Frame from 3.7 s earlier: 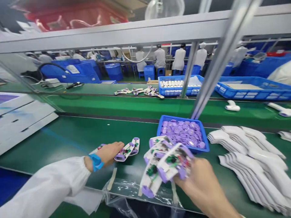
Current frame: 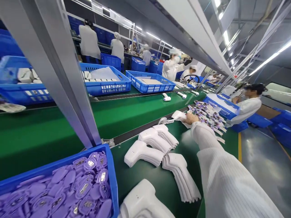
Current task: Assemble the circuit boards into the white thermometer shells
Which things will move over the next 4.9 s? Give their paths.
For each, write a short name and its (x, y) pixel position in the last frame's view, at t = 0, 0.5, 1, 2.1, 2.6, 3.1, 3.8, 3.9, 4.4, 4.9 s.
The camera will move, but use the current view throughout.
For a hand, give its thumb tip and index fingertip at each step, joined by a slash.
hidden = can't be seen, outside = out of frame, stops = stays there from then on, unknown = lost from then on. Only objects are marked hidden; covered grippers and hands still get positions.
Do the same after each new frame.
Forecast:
white thermometer shell cover: (180, 116) (179, 127) outside hidden hidden hidden hidden hidden hidden hidden
right hand: (183, 117)/(186, 115) (182, 130)/(187, 127) unknown

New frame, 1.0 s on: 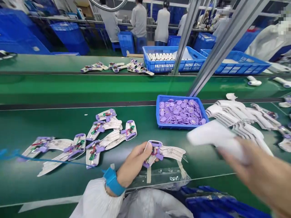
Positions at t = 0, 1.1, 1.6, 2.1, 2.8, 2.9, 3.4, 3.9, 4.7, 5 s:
thermometer half with circuit board: (157, 151) (151, 159) (154, 158) (157, 159) (147, 152) (144, 148) (144, 146) (146, 144) (150, 167) (142, 167)
white thermometer shell cover: (216, 136) (146, 164) (154, 160) (157, 160) (147, 156) (145, 152) (142, 150) (145, 148) (151, 169) (143, 171)
small purple battery cap: hidden hidden hidden hidden hidden hidden (158, 136) (154, 143) hidden hidden
left hand: (154, 142)/(161, 150) (153, 169)/(150, 160) (155, 164)/(156, 156) (161, 162)/(156, 159) (139, 158)/(140, 155) (141, 154)/(141, 149) (143, 152)/(146, 145) (147, 151)/(151, 137) (143, 146)/(137, 162) (129, 153)/(131, 166)
right hand: (224, 155)/(233, 145) (158, 160)/(153, 167) (152, 140)/(158, 157) (156, 135)/(157, 150) (162, 114)/(162, 112) (162, 111)/(162, 111) (159, 133)/(155, 130) (159, 147)/(148, 132) (147, 168)/(147, 166) (148, 160)/(148, 171)

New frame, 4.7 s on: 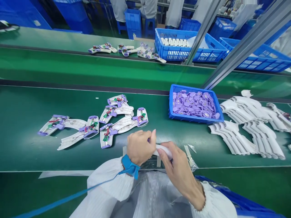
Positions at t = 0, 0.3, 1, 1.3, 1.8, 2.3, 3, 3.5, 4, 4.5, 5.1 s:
thermometer half with circuit board: (161, 151) (154, 150) (151, 153) (120, 131) (154, 70) stops
thermometer half with circuit board: (138, 119) (138, 119) (138, 119) (138, 119) (142, 120) (170, 139) (154, 129) (162, 134) (163, 134) (159, 136) (154, 140)
white thermometer shell cover: (162, 152) (155, 154) (151, 154) (120, 133) (154, 70) stops
white thermometer shell cover: hidden hidden hidden hidden hidden hidden hidden (241, 127) (162, 141) (159, 142) (156, 142)
left hand: (155, 131)/(148, 145) (144, 136)/(144, 147) (150, 122)/(146, 136) (121, 114)/(114, 123) (123, 102)/(120, 96) (173, 141)/(172, 137) (156, 124)/(153, 129) (162, 130)/(162, 135) (165, 137)/(166, 136) unknown
right hand: (161, 150)/(159, 150) (160, 144)/(158, 154) (151, 153)/(155, 155) (159, 133)/(155, 130) (140, 121)/(144, 120) (182, 140)/(176, 135) (197, 140)/(198, 141) (241, 132)/(245, 132) (173, 144)/(173, 137) (153, 123)/(159, 137) (165, 115)/(163, 128)

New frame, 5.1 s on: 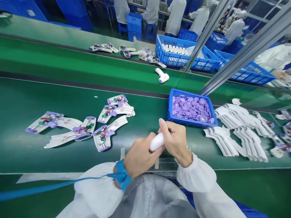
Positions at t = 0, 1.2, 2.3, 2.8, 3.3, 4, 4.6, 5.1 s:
thermometer half with circuit board: (157, 141) (161, 128) (155, 142) (149, 146) (131, 128) (125, 70) stops
thermometer half with circuit board: (110, 111) (110, 111) (110, 111) (110, 111) (110, 111) (120, 112) (163, 137) (162, 130)
white thermometer shell cover: (157, 143) (159, 132) (156, 144) (149, 149) (131, 128) (125, 70) stops
left hand: (160, 145)/(155, 145) (167, 136)/(166, 127) (154, 129)/(150, 138) (149, 128)/(146, 139) (127, 106)/(120, 118) (128, 117)/(127, 113) (164, 140)/(161, 138) (163, 133)/(159, 134)
right hand: (167, 117)/(164, 130) (181, 123)/(175, 125) (167, 144)/(164, 139) (155, 145)/(154, 155) (150, 124)/(149, 121) (141, 117)/(144, 113) (184, 144)/(180, 144) (187, 141)/(185, 145)

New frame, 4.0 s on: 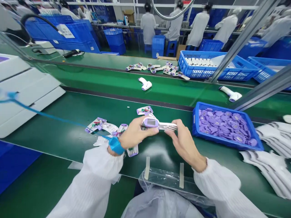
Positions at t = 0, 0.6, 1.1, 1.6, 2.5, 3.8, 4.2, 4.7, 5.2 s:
thermometer half with circuit board: (155, 124) (198, 154) (197, 146) (201, 148) (195, 154) (185, 143) (201, 143) (210, 151) (201, 157)
white thermometer shell cover: hidden hidden hidden (276, 160) (191, 156) (185, 147) (197, 145) (207, 153) (201, 159)
small purple battery cap: hidden hidden hidden hidden hidden hidden (212, 140) (208, 150) hidden
left hand: (159, 128)/(156, 123) (191, 156)/(188, 153) (191, 148)/(185, 148) (190, 143)/(188, 149) (193, 164)/(191, 157) (173, 147)/(170, 143) (194, 149)/(188, 146) (198, 157)/(193, 153) (185, 147)/(181, 152)
right hand: (169, 128)/(171, 125) (217, 165)/(212, 164) (219, 162)/(216, 166) (277, 165)/(282, 169) (189, 144)/(188, 150) (207, 117)/(203, 119) (217, 136)/(210, 134) (208, 152)/(201, 142) (201, 160)/(195, 154)

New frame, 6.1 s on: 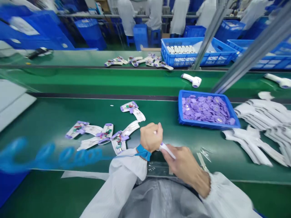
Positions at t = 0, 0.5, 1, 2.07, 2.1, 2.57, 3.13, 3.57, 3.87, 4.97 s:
thermometer half with circuit board: (164, 147) (153, 109) (143, 76) stops
thermometer half with circuit board: (132, 108) (129, 108) (160, 138) (173, 143) (173, 143) (164, 131) (178, 141) (176, 139) (177, 144) (160, 138)
white thermometer shell cover: (165, 150) (153, 110) (143, 76) stops
white thermometer shell cover: hidden hidden hidden hidden hidden (250, 135) (252, 137) (176, 147) (172, 147) (161, 141)
right hand: (163, 149)/(165, 154) (134, 115)/(139, 112) (166, 132)/(161, 130) (181, 143)/(174, 140) (182, 143)/(174, 141) (212, 149)/(215, 151) (250, 145)/(260, 141) (185, 150)/(184, 141) (178, 141)/(173, 138) (189, 110)/(189, 108)

